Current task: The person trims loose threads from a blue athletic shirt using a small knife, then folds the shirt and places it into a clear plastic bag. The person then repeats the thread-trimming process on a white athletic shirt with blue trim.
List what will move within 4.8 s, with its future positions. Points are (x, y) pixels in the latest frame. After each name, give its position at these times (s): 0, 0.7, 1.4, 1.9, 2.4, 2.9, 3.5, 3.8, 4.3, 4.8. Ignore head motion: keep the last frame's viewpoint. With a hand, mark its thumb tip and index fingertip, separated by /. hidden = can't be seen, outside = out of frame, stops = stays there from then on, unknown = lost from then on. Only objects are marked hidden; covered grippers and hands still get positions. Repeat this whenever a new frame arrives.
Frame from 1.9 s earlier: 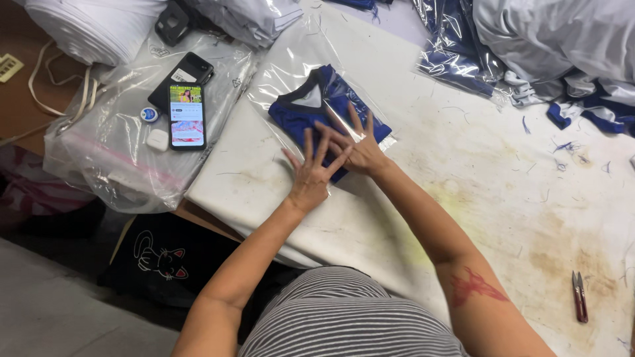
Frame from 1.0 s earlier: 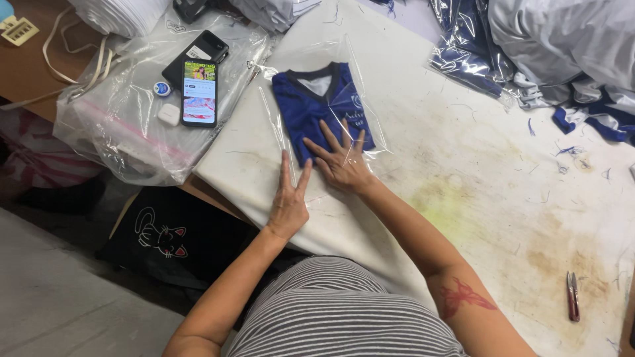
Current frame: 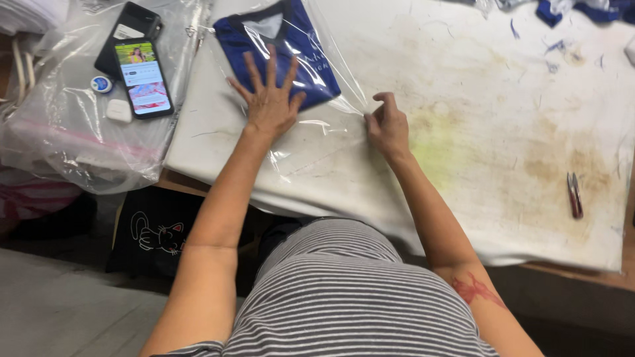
folded blue shirt in clear plastic bag: (282, 60) (356, 84) (365, 80) (370, 94) (371, 88) (370, 86) (352, 132) (356, 54) outside outside
left hand: (305, 91)/(294, 51) (334, 140)/(348, 109) (287, 145)/(322, 123) (305, 148)/(319, 142) (317, 98)/(314, 111) (373, 104)/(376, 69) (323, 122)/(314, 115) (353, 12)/(351, 1) outside outside
right hand: (359, 109)/(372, 88) (331, 171)/(332, 167) (508, 299)/(509, 291) (408, 160)/(404, 151) (419, 110)/(413, 125) (374, 94)/(386, 58) (463, 120)/(466, 114) (466, 120)/(469, 115) (468, 112)/(469, 108) (462, 102)/(462, 99)

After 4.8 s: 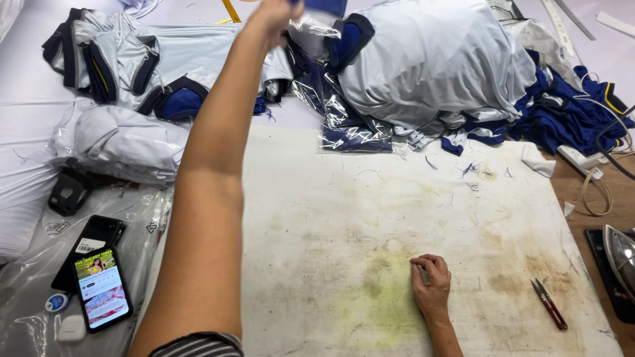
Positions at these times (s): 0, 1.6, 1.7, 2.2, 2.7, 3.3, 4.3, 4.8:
red-handled thread snips: (550, 303) (527, 291) (525, 298) (382, 314) hidden hidden (309, 280) (280, 287)
white athletic shirt with blue trim: hidden (331, 139) (313, 244) (319, 293) (432, 337) (365, 283) (390, 330) (380, 329)
left hand: (318, 23)/(296, 16) (313, 143)/(334, 123) (340, 296)/(360, 284) outside (316, 348)/(330, 298) outside (267, 324)/(264, 319) (246, 326)/(247, 328)
right hand: (414, 265)/(412, 262) (509, 280)/(533, 266) (530, 317)/(543, 304) (395, 354)/(391, 341) outside (453, 315)/(438, 281) (302, 355)/(301, 339) outside/(256, 349)

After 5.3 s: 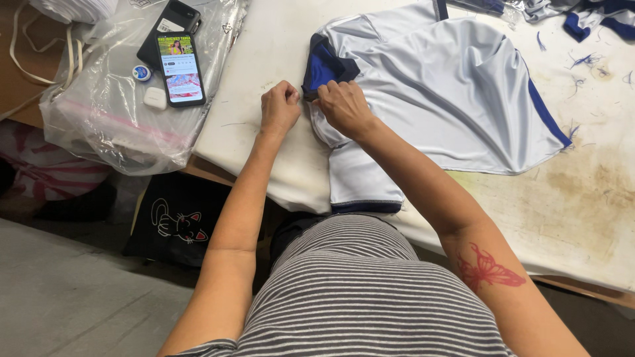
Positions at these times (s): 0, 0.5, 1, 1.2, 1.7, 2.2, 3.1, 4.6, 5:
red-handled thread snips: (345, 83) (361, 72) (517, 173) (529, 176) (428, 93) (449, 71) (398, 112) (515, 159) (486, 146)
white athletic shirt with blue trim: (432, 99) (436, 97) (441, 110) (445, 102) (463, 109) (464, 103) (469, 109) (453, 121) (451, 131)
left hand: (300, 86)/(298, 89) (257, 93)/(251, 94) (352, 167)/(358, 150) (335, 55)/(320, 42) (404, 92)/(401, 80) (361, 94)/(357, 68) (336, 77)/(331, 82) (308, 122)/(311, 97) (349, 125)/(344, 110)
right hand: (301, 95)/(317, 92) (346, 68)/(362, 66) (508, 171)/(521, 160) (520, 177)/(528, 174) (404, 94)/(403, 97) (426, 62)/(419, 81) (392, 105)/(393, 103) (498, 151)/(523, 142) (483, 150)/(490, 142)

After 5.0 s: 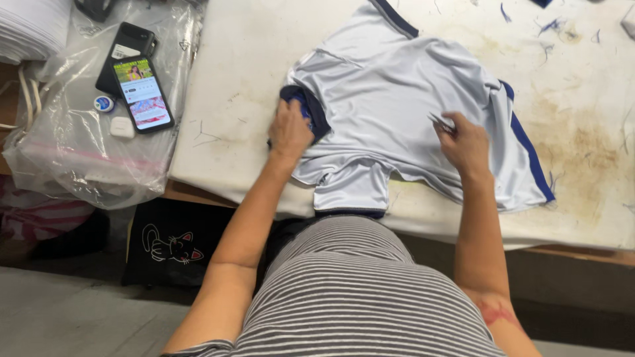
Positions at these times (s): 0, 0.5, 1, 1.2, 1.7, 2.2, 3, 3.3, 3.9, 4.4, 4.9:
red-handled thread snips: (443, 123) (342, 121) (347, 102) (344, 94) (346, 103) (348, 111) (464, 147) (380, 119) (348, 120) (346, 117) (483, 149)
white athletic shirt with blue trim: (402, 114) (410, 120) (417, 116) (420, 115) (426, 118) (424, 122) (407, 128) (417, 132) (423, 128) (423, 130) (411, 130)
left hand: (308, 121)/(300, 107) (324, 134)/(322, 115) (320, 124)/(321, 115) (331, 121)/(329, 104) (343, 109)/(346, 107) (343, 113)/(343, 113) (324, 152)/(313, 113) (327, 119)/(327, 110) (338, 115)/(334, 110) (339, 117)/(336, 111) (339, 144)/(351, 114)
right hand: (441, 127)/(447, 119) (326, 118)/(328, 119) (325, 109)/(328, 112) (328, 99)/(330, 103) (373, 86)/(362, 113) (352, 106)/(353, 128) (454, 137)/(477, 123) (377, 110)/(378, 114) (345, 110)/(336, 122) (349, 110)/(340, 126) (475, 141)/(489, 124)

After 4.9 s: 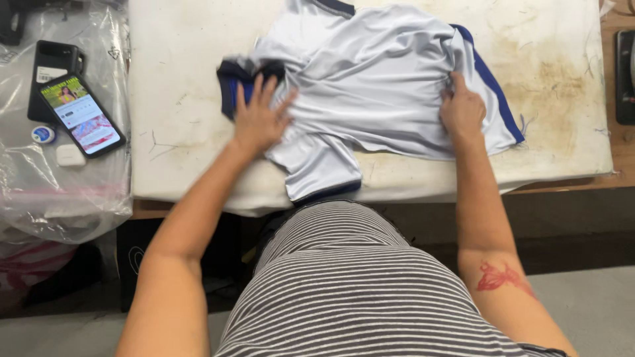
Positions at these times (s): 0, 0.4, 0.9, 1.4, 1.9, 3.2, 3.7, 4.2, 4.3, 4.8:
red-handled thread snips: (449, 89) (388, 138) (366, 135) (384, 79) (336, 120) (375, 96) (370, 104) (361, 110) stops
left hand: (302, 115)/(306, 80) (326, 172)/(331, 131) (359, 171)/(354, 137) (334, 136)/(343, 117) (333, 131)/(340, 107) (341, 120)/(337, 109) (340, 111)/(339, 104) (342, 116)/(341, 108) stops
right hand: (440, 83)/(450, 62) (369, 149)/(376, 135) (365, 156)/(362, 154) (392, 75)/(380, 95) (346, 115)/(351, 136) (355, 111)/(354, 99) (371, 103)/(367, 109) (362, 109)/(365, 119) stops

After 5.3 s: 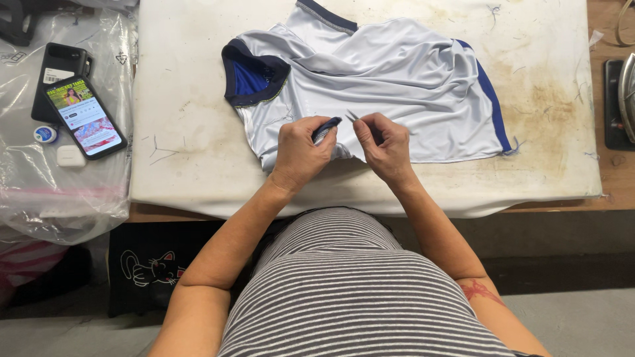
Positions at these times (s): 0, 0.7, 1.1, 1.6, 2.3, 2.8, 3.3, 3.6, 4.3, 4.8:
red-handled thread snips: (356, 121) (482, 138) (411, 171) (402, 140) (397, 165) (389, 164) (375, 140) (388, 133) (405, 107) (388, 144)
white athletic shirt with blue trim: (369, 91) (330, 88) (329, 91) (317, 97) (318, 97) (319, 97) (319, 100) (318, 101) (316, 95) (318, 93)
left hand: (334, 128)/(334, 120) (206, 94)/(199, 67) (385, 175)/(396, 148) (364, 176)/(385, 163) (374, 170)/(399, 147) (371, 161)/(382, 130) (356, 155)/(369, 119) (363, 154)/(370, 143) (364, 149)/(376, 129) (368, 147)/(381, 126)
right hand: (355, 121)/(356, 127) (469, 129)/(471, 129) (401, 167)/(400, 164) (395, 147)/(395, 148) (391, 162)/(403, 174) (377, 163)/(379, 157) (364, 154)/(363, 154) (380, 145)/(378, 150) (399, 114)/(400, 112) (379, 142)/(392, 152)

